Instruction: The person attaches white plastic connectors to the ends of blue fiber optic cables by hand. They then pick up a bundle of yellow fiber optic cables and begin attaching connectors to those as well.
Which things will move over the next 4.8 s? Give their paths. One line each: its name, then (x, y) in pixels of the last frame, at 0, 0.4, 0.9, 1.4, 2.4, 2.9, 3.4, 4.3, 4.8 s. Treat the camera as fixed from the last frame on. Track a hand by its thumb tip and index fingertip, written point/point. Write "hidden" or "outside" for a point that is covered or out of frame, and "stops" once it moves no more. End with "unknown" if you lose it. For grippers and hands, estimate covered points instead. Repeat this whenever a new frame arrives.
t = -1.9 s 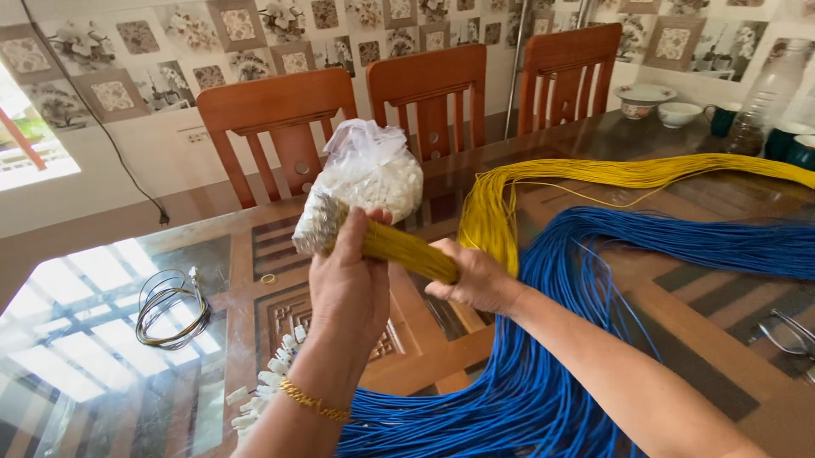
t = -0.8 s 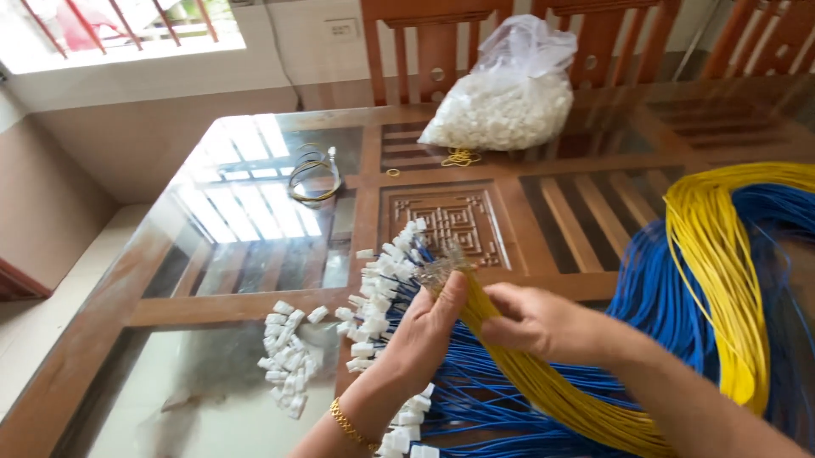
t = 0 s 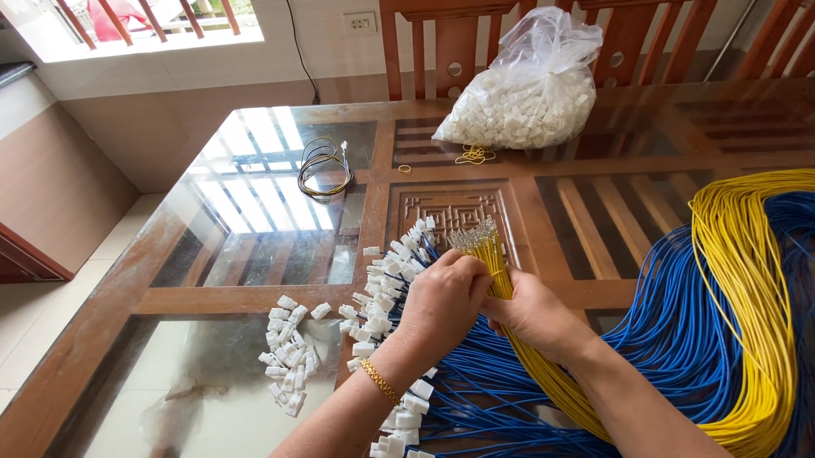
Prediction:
large bundle of yellow cables: (528, 356) (531, 361) (468, 306) (548, 335) (475, 308) (489, 310) (517, 372) (525, 434) outside
small bunch of yellow cables: hidden hidden hidden hidden hidden hidden hidden (557, 381) (726, 302)
yellow rubber band: (495, 271) (477, 259) (476, 259) hidden hidden (434, 163) stops
left hand: (490, 278)/(485, 273) (457, 252)/(461, 265) (476, 282)/(502, 243) (370, 214)/(381, 230) (444, 158)/(437, 146) (428, 152)/(451, 144) (480, 289)/(497, 307) (459, 393)/(447, 373) outside
right hand: (463, 307)/(481, 299) (470, 298)/(479, 293) (464, 317)/(474, 301) (502, 259)/(494, 263) (475, 297)/(460, 278) (476, 298)/(484, 302) (480, 320)/(471, 308) (525, 329)/(509, 339) (718, 167)/(690, 176)

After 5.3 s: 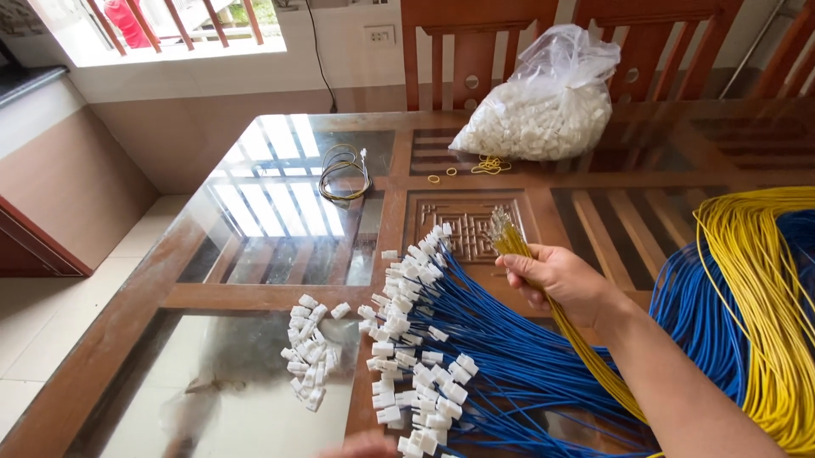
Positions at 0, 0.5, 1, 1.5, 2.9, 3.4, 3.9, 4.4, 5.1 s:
small bunch of yellow cables: (570, 333) (573, 336) (571, 317) (570, 308) (554, 297) (559, 297) (557, 300) (567, 302) (556, 308)
blue cable with white connector: hidden hidden hidden hidden (485, 275) (495, 266) (511, 265) (530, 268) (518, 281)
right hand: (503, 248)/(512, 271) (486, 265)/(499, 295) (515, 245)/(519, 267) (516, 243)/(523, 256) (507, 232)/(512, 239) (512, 227)/(517, 237) (508, 228)/(519, 248) (514, 224)/(524, 243) (494, 234)/(497, 251)

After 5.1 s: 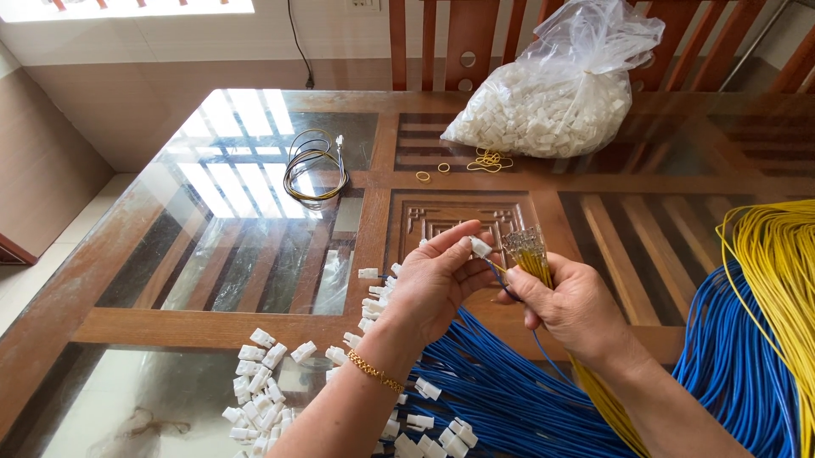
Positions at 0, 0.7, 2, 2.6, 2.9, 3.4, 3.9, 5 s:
left hand: (469, 239)/(479, 221) (471, 239)/(480, 223) (489, 246)/(490, 225) (493, 251)/(490, 230) (487, 249)/(490, 235) (487, 248)/(491, 234) (488, 251)/(491, 238) (479, 246)/(482, 240)
right hand: (505, 268)/(508, 290) (512, 267)/(515, 280) (517, 261)/(525, 276) (516, 255)/(528, 270) (513, 268)/(523, 272) (511, 265)/(520, 277) (516, 265)/(525, 272) (514, 268)/(530, 291)

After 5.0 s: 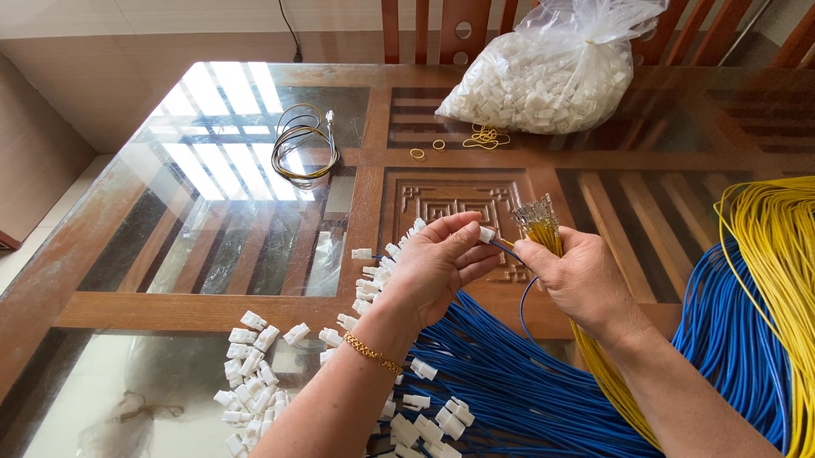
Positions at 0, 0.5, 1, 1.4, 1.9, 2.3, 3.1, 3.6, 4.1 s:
small bunch of yellow cables: (588, 350) (588, 348) (610, 349) (579, 346) (591, 339) (592, 347) (591, 342) stops
blue cable with white connector: (523, 298) (526, 295) (546, 286) (518, 303) (532, 288) (529, 296) (528, 297) (526, 294) (536, 291)
left hand: (476, 224)/(479, 217) (470, 224)/(476, 216) (491, 222)/(497, 212) (476, 236)/(480, 228) (475, 227)/(482, 217) (486, 229)/(490, 220) (486, 233)/(491, 218) (484, 230)/(489, 215) (468, 226)/(481, 218)
right hand: (512, 245)/(528, 269) (517, 246)/(529, 255) (532, 236)/(543, 245) (522, 244)/(531, 258) (527, 242)/(545, 269) (527, 249)/(538, 269) (518, 248)/(524, 261) (516, 251)/(524, 257) (523, 232)/(527, 240)

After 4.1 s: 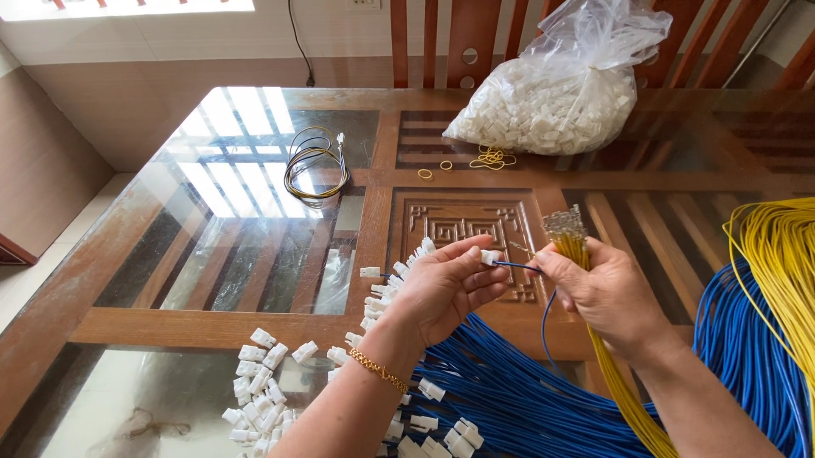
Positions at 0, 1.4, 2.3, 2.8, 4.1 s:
small bunch of yellow cables: (605, 363) (603, 381) (619, 343) (593, 361) (599, 362)
blue cable with white connector: (546, 312) (533, 320) (546, 295) (528, 326) (534, 317)
left hand: (478, 246)/(490, 238) (499, 256)/(506, 243) (498, 254)/(492, 227) (520, 249)/(517, 247) (441, 255)/(445, 248)
right hand: (533, 253)/(537, 261) (514, 269)/(518, 278) (575, 235)/(569, 246) (523, 270)/(528, 286) (530, 263)/(534, 273)

